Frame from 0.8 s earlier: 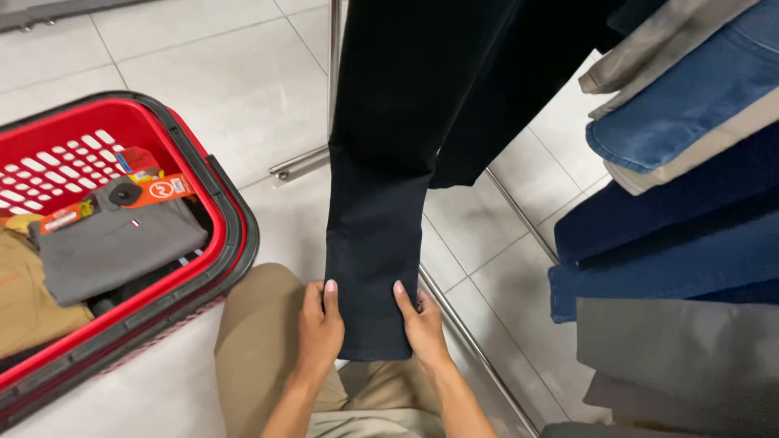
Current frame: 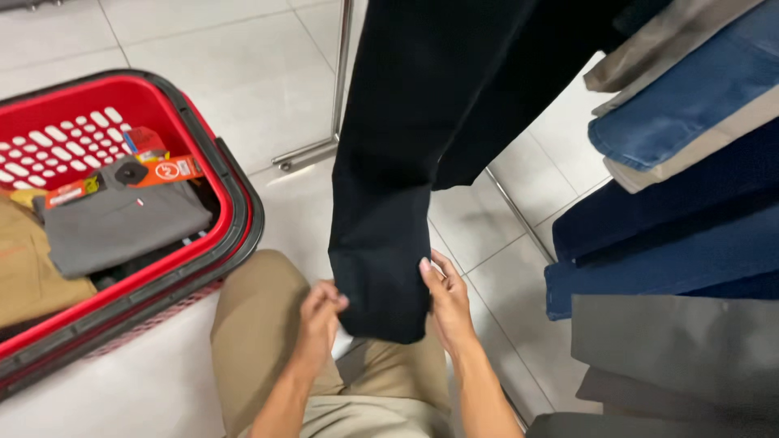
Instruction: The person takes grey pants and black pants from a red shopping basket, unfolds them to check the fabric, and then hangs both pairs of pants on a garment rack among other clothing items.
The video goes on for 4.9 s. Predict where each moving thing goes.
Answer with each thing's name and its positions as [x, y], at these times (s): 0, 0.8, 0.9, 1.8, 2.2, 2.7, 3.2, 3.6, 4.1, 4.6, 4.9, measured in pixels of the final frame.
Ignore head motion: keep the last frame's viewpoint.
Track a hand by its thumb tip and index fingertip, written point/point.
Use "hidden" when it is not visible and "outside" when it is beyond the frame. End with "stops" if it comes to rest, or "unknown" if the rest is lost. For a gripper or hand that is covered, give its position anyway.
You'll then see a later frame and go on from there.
black pants: [402, 97] [407, 94] [424, 95] [419, 35] [453, 7] outside outside outside outside outside outside
left hand: [343, 301]/[331, 304] [347, 241]/[350, 280] [357, 256]/[348, 265] [339, 197]/[334, 221] [377, 117]/[357, 123] [325, 100]/[315, 105] outside/[402, 28] [359, 11]/[355, 55] outside outside outside
right hand: [425, 264]/[424, 250] [430, 261]/[438, 292] [424, 263]/[447, 266] [460, 213]/[468, 248] [503, 141]/[472, 149] [533, 156]/[513, 190] [563, 26]/[521, 70] [585, 49]/[547, 107] outside outside outside

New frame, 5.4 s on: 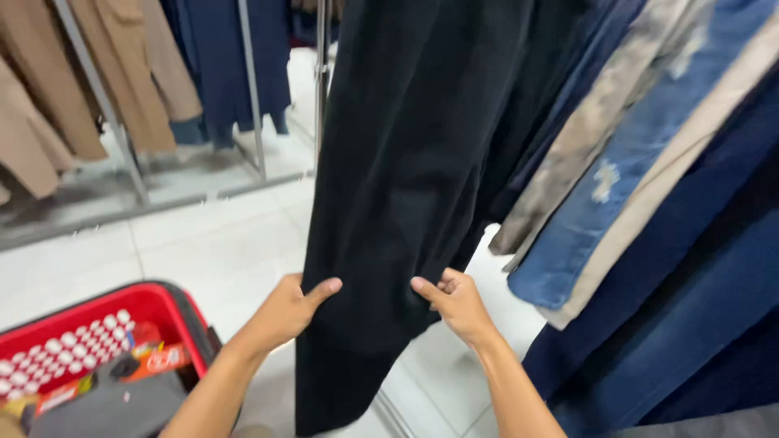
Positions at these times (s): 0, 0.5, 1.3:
black pants: [402, 183] [395, 257] [297, 295]
left hand: [344, 276]/[340, 294] outside [393, 405]/[385, 401]
right hand: [415, 282]/[418, 278] outside outside

